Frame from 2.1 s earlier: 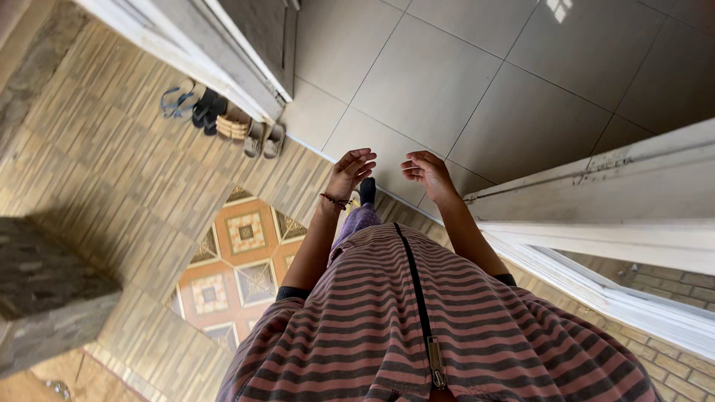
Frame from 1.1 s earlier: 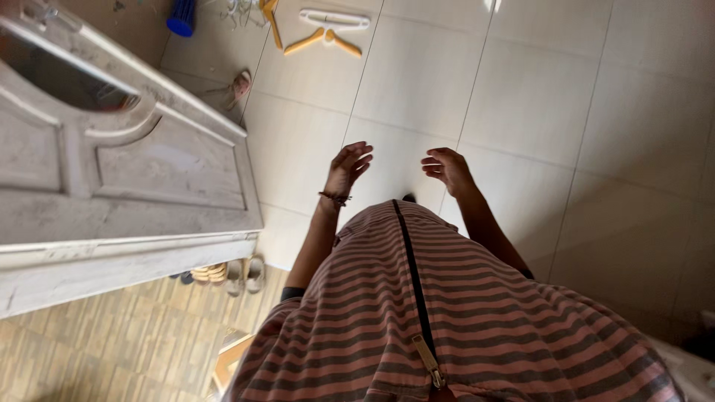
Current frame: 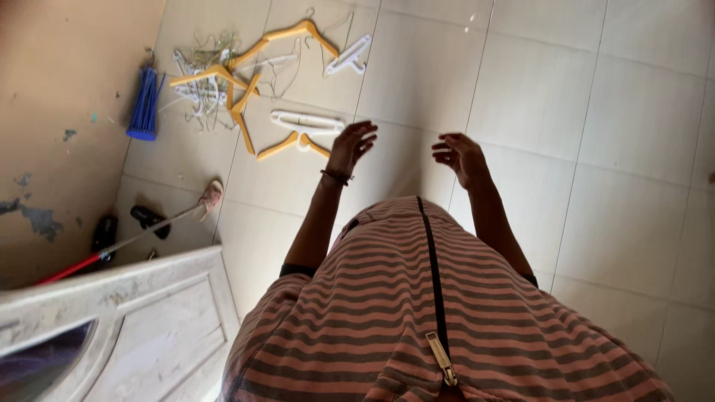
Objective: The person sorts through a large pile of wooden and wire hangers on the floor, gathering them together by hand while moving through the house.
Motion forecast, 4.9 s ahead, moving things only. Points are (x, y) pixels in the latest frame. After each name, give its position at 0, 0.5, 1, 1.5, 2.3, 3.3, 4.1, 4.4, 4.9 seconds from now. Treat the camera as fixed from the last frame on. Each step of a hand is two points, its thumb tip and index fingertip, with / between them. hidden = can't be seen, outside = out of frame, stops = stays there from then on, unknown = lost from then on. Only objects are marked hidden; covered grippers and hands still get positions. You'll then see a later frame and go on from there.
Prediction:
left hand: (361, 129)/(367, 123) (352, 39)/(353, 35) (290, 6)/(289, 4) outside (293, 1)/(288, 8) outside outside outside outside
right hand: (450, 137)/(441, 137) (463, 13)/(455, 18) outside outside outside outside outside outside outside

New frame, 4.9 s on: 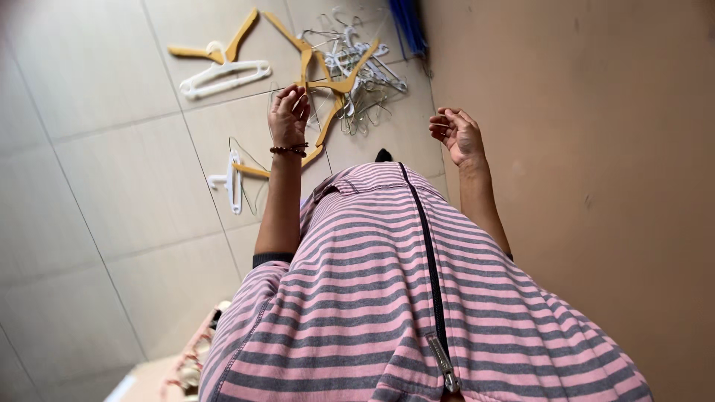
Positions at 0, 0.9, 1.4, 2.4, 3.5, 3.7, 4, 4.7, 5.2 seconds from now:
large bunch of wire hangers: (360, 76) (360, 76) (360, 76) (366, 80) (347, 37) (344, 22) (344, 22) (354, 82) (355, 75)
small bunch of wire hangers: hidden hidden hidden hidden hidden (341, 55) (312, 83) (322, 128) (315, 112)
wooden hanger: (344, 86) (344, 86) (344, 86) (346, 83) (314, 112) stops
left hand: (293, 95)/(294, 90) (337, 89)/(337, 85) (349, 120)/(350, 119) (349, 99)/(350, 96) (343, 85)/(341, 79) (359, 71)/(345, 63) (314, 92)/(321, 88) (316, 129)/(324, 127) (307, 122)/(315, 116)
right hand: (450, 111)/(442, 110) (380, 79)/(387, 77) (374, 104)/(385, 94) (364, 90)/(372, 70) (378, 42)/(371, 22) (357, 62)/(344, 34) (352, 93)/(329, 78) (346, 81)/(352, 65) (357, 74)/(353, 61)

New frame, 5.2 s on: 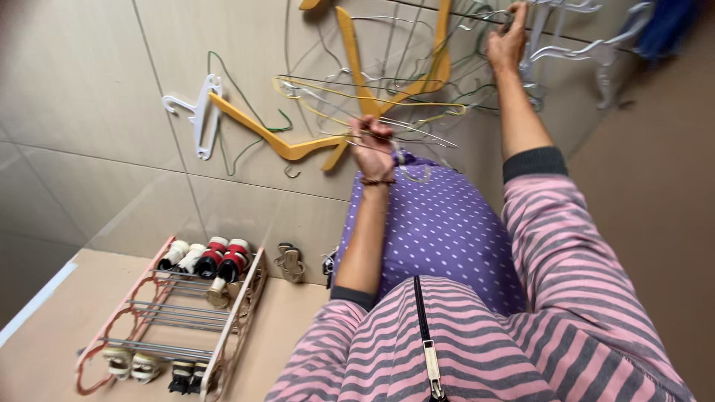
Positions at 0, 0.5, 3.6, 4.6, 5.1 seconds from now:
large bunch of wire hangers: (492, 50) (630, 112) hidden outside outside
small bunch of wire hangers: (374, 112) (314, 196) outside (355, 271) (309, 305)
wooden hanger: (370, 108) (370, 108) hidden (382, 390) (382, 390)
wooden hanger: (439, 78) (455, 124) hidden outside outside
left hand: (350, 123)/(369, 120) (274, 202)/(303, 191) outside (368, 297)/(370, 293) (342, 316)/(348, 312)
right hand: (497, 30)/outside (600, 117)/(642, 108) unknown

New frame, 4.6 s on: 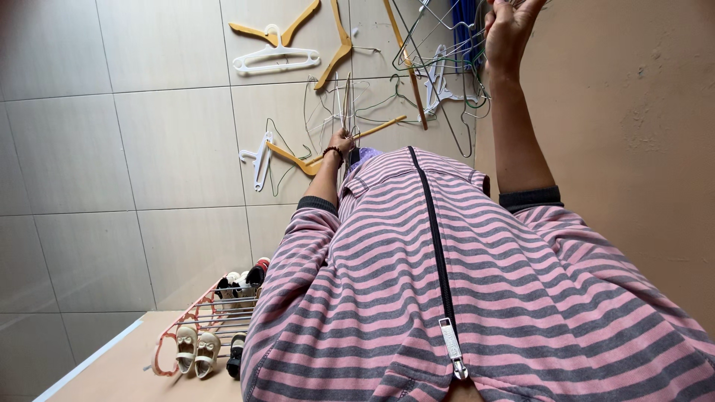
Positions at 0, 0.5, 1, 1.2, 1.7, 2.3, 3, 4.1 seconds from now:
large bunch of wire hangers: (452, 56) (446, 34) (400, 18) (392, 13) (416, 14) (462, 31) (480, 54) (411, 39)
small bunch of wire hangers: (344, 112) (325, 81) (331, 25) (331, 21) (346, 16) (340, 29) (337, 86) (313, 45)
wooden hanger: (407, 61) (411, 88) (350, 34) (342, 25) (371, 46) (350, 58) (363, 141) (363, 141)
left hand: (355, 133)/(355, 132) (337, 94)/(338, 88) (345, 28)/(340, 29) (347, 20)/(340, 17) (366, 21)/(361, 20) (340, 56)/(337, 53) (343, 91)/(343, 88) outside
right hand: outside outside outside outside outside outside (523, 26)/outside (426, 22)/outside

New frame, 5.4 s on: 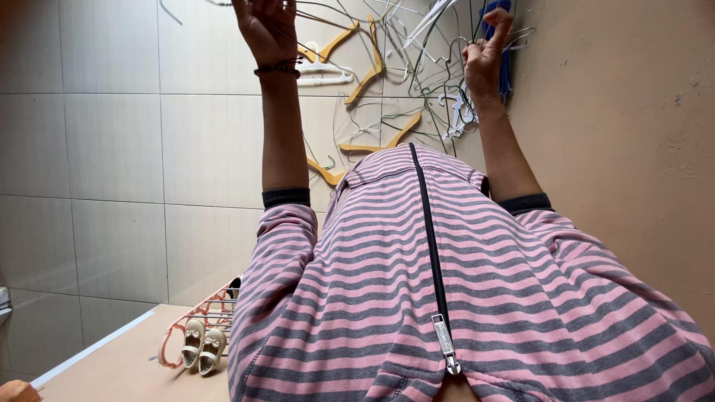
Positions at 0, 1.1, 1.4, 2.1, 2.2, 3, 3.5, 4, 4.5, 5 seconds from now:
large bunch of wire hangers: (445, 61) (431, 42) (432, 45) (461, 69) (456, 70) (443, 71) (414, 69) (418, 68) (433, 65) (409, 63)
small bunch of wire hangers: (324, 17) (345, 27) (355, 43) (307, 99) (307, 94) (306, 83) (388, 70) (382, 57) stops
white plastic hanger: (430, 20) outside (497, 15) (515, 16) (499, 7) hidden hidden hidden (453, 12) (444, 10)
left hand: outside/(257, 1) (301, 44)/(311, 53) (326, 50)/(335, 40) (302, 51)/(307, 69) (302, 42)/(306, 48) (294, 21)/(311, 33) (416, 40)/(416, 14) (382, 25)/(385, 4) (365, 1)/outside (386, 19)/outside
right hand: (473, 51)/(486, 16) (444, 33)/outside (466, 13)/outside (482, 11)/(479, 11) (474, 13)/(468, 19) (454, 26)/(451, 29) (421, 21)/(419, 16) (427, 27)/(417, 13) (410, 37)/(411, 41) (387, 57)/(389, 60)

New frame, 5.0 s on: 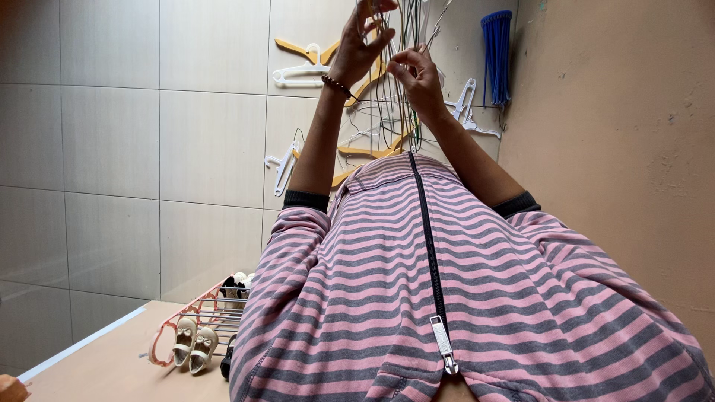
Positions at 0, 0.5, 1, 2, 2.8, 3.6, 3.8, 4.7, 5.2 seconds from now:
large bunch of wire hangers: (411, 73) (414, 68) (418, 68) (436, 70) (446, 74) (411, 80) (427, 79) (399, 78) (413, 69)
small bunch of wire hangers: (382, 67) (374, 73) (361, 84) (358, 73) (334, 79) (375, 97) (353, 86) (382, 77) hidden
white plastic hanger: (446, 22) (437, 19) (443, 18) (464, 17) (498, 27) (444, 20) (470, 23) (416, 24) (446, 11)
left hand: (390, 28)/(386, 1) (388, 34)/(391, 14) (393, 34)/(387, 23) (366, 33)/(362, 32) (324, 18)/(318, 19) (389, 62)/(384, 57) (360, 44)/(365, 30) (377, 25)/(381, 2) (320, 7)/(335, 12)
right hand: (389, 66)/(391, 69) (403, 56)/(401, 60) (410, 53)/(409, 57) (436, 47)/(437, 55) (466, 44)/(460, 51) (413, 40)/(412, 44) (419, 43)/(419, 48) (373, 66)/(375, 63) (396, 50)/(400, 50)

